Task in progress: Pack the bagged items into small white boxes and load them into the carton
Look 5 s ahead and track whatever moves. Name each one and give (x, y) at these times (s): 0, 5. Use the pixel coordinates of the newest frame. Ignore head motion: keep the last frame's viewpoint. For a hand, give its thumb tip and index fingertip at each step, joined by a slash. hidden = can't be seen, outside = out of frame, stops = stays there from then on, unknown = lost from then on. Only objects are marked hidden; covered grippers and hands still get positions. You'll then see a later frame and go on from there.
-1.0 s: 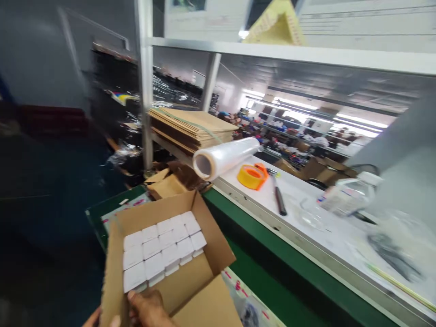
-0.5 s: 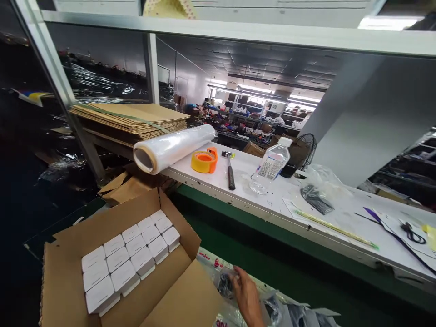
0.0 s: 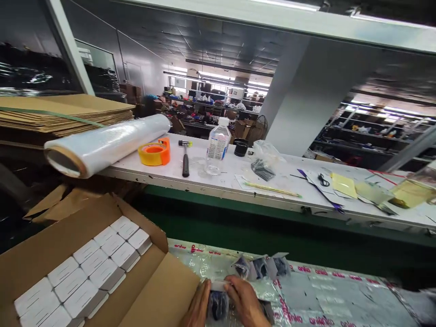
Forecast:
small white box: (218, 303) (149, 248)
right hand: (226, 283)/(222, 286) (241, 265)/(233, 269)

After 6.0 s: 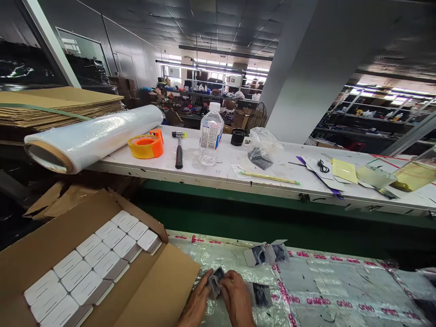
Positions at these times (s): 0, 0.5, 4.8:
small white box: (216, 282) (214, 283) (135, 259)
small white box: (260, 295) (260, 295) (239, 292)
left hand: (208, 288)/(211, 271) (211, 281)/(212, 273) (207, 307)/(211, 273)
right hand: (222, 284)/(217, 286) (218, 288)/(215, 283) (247, 280)/(241, 283)

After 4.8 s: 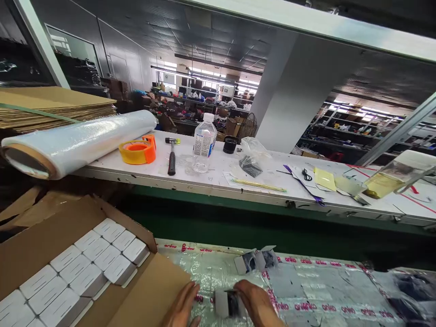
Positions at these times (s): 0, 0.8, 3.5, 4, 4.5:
small white box: (230, 303) (208, 300) (97, 300) (99, 298) (100, 296)
small white box: (248, 263) (248, 263) (248, 263) (248, 263) (228, 284)
left hand: (197, 322)/(201, 285) (206, 297)/(206, 286) (94, 296)/(100, 308) unknown
right hand: (238, 290)/(233, 293) (218, 303)/(215, 291) unknown

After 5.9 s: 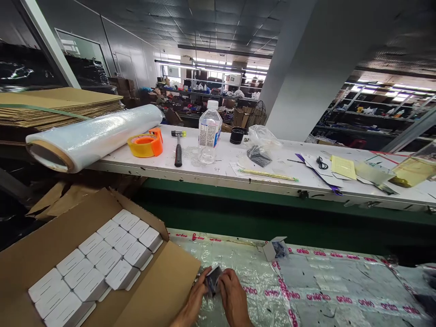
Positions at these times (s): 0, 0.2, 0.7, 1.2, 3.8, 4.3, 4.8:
small white box: (213, 280) (214, 279) (215, 281) (214, 283) (102, 307) (102, 304) (102, 299)
small white box: (277, 249) (277, 249) (277, 249) (277, 249) (277, 249) (277, 249) (260, 261)
left hand: (208, 287)/(212, 267) (214, 282)/(212, 269) (215, 280)/(215, 272) (211, 285)/(212, 271) (86, 309)/(98, 312) unknown
right hand: (220, 279)/(214, 282) (219, 280)/(218, 280) (218, 285)/(218, 277) (218, 289)/(217, 274) unknown

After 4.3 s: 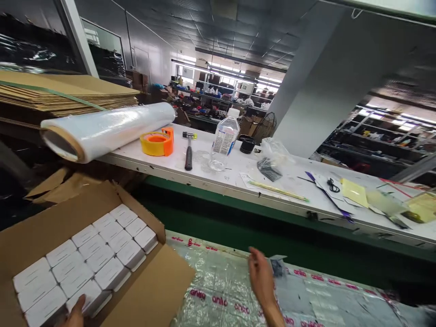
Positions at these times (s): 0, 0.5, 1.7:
small white box: (277, 267) (258, 278) (205, 299)
right hand: (251, 258)/(248, 251) (266, 267)/(257, 269) (210, 292)/(212, 287)

